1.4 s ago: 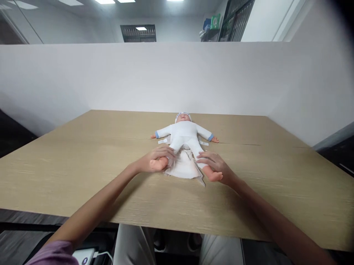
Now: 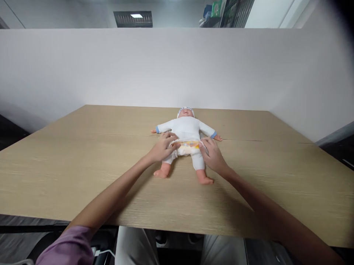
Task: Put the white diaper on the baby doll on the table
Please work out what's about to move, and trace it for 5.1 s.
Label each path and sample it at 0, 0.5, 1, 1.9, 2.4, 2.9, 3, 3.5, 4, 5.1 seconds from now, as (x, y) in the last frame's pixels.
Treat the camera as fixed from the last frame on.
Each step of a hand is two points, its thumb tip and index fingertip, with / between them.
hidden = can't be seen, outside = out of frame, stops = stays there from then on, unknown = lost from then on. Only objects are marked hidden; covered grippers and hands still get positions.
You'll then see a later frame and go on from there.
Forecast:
white diaper: (187, 149) (186, 140) (187, 152) (190, 156) (188, 158) (188, 152) (186, 152) (182, 154) stops
left hand: (179, 144)/(180, 143) (181, 127)/(183, 132) (177, 133)/(174, 137) (204, 151)/(200, 141) (200, 151)/(199, 141) (175, 144)/(175, 137) (168, 147)/(166, 143) (162, 148)/(160, 151) (173, 140)/(171, 146) (175, 148)/(174, 149)
right hand: (200, 145)/(197, 147) (195, 130)/(191, 131) (208, 145)/(210, 145) (213, 151)/(217, 158) (195, 143)/(197, 145) (201, 158)/(197, 143) (200, 157)/(196, 143) (174, 147)/(178, 143) (175, 146)/(179, 143) (186, 149)/(186, 147)

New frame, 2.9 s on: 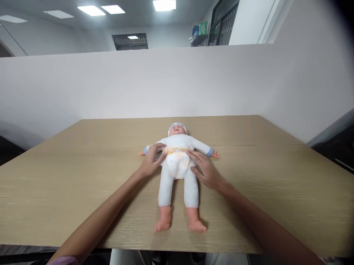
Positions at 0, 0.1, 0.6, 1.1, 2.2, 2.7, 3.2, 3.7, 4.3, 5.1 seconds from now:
left hand: (166, 154)/(166, 147) (160, 157)/(158, 153) (155, 158)/(153, 162) (163, 150)/(162, 156) (164, 158)/(164, 159) (178, 180)/(170, 180) (174, 178)/(171, 181) (174, 177)/(173, 181) (174, 177)/(171, 176) (174, 174)/(171, 174)
right hand: (191, 167)/(187, 152) (191, 165)/(186, 152) (165, 157)/(169, 152) (166, 156)/(170, 153) (174, 159)/(175, 156) (184, 179)/(184, 180) (183, 183)/(182, 179) (181, 184)/(181, 179) (182, 180)/(185, 178) (184, 177)/(187, 179)

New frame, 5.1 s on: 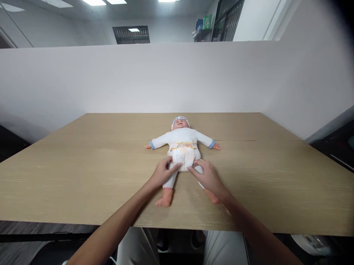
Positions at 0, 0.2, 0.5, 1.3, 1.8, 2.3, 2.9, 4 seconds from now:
baby doll in white outfit: (183, 146) (183, 146) (183, 146) (183, 146) (183, 146) (183, 146) (185, 149) outside
white diaper: (184, 157) (184, 157) (184, 157) (187, 156) (186, 159) (186, 156) (186, 157) outside
left hand: (181, 164)/(177, 165) (180, 163)/(180, 162) (177, 162)/(177, 164) (197, 151)/(193, 142) (194, 152)/(191, 143) (191, 149)/(191, 138) (169, 145)/(163, 144) outside
right hand: (190, 167)/(192, 169) (192, 165)/(193, 167) (194, 167)/(193, 166) (201, 142)/(205, 148) (190, 142)/(194, 147) (195, 155)/(188, 144) (200, 141)/(199, 139) outside

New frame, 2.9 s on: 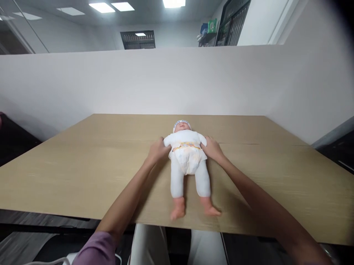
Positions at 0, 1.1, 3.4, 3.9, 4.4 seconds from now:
baby doll in white outfit: (186, 150) outside outside outside outside
white diaper: (187, 158) outside (227, 264) (218, 256) (211, 244)
left hand: (171, 146)/(165, 145) outside outside outside outside
right hand: (202, 143)/(201, 141) outside outside (218, 261)/(224, 238) (204, 256)/(204, 229)

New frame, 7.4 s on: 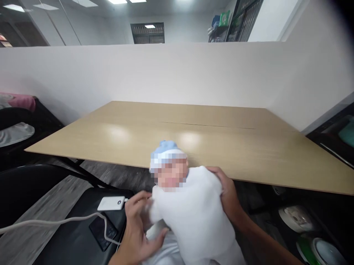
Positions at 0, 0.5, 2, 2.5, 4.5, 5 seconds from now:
baby doll in white outfit: (199, 225) (204, 184) (194, 132) (195, 124) (193, 119) (193, 119)
white diaper: hidden hidden hidden hidden (210, 203) (219, 200)
left hand: (162, 224)/(152, 202) (179, 161)/(178, 156) (176, 125)/(172, 120) (172, 121)/(170, 117) (208, 197)/(203, 200) (218, 213)/(214, 200)
right hand: (210, 183)/(203, 171) (224, 159)/(219, 153) (212, 129)/(212, 124) (212, 123)/(213, 119) (222, 200)/(222, 202) unknown

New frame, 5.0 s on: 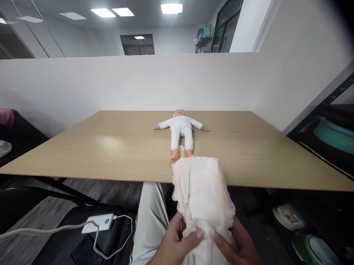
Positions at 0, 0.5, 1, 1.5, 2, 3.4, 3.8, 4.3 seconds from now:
baby doll in white outfit: (181, 127) (181, 127) (181, 127) (181, 127) (181, 127) (178, 118) (180, 123) (180, 126)
white diaper: (202, 213) (187, 195) (185, 185) (184, 173) (185, 178) (179, 141) (179, 137) (179, 137)
left hand: (201, 229)/(200, 213) (184, 193)/(186, 189) (183, 194)/(186, 192) (163, 156)/(170, 153) (180, 155)/(192, 153) (187, 115)/(189, 111) (189, 132)/(192, 126) (166, 150)/(172, 142)

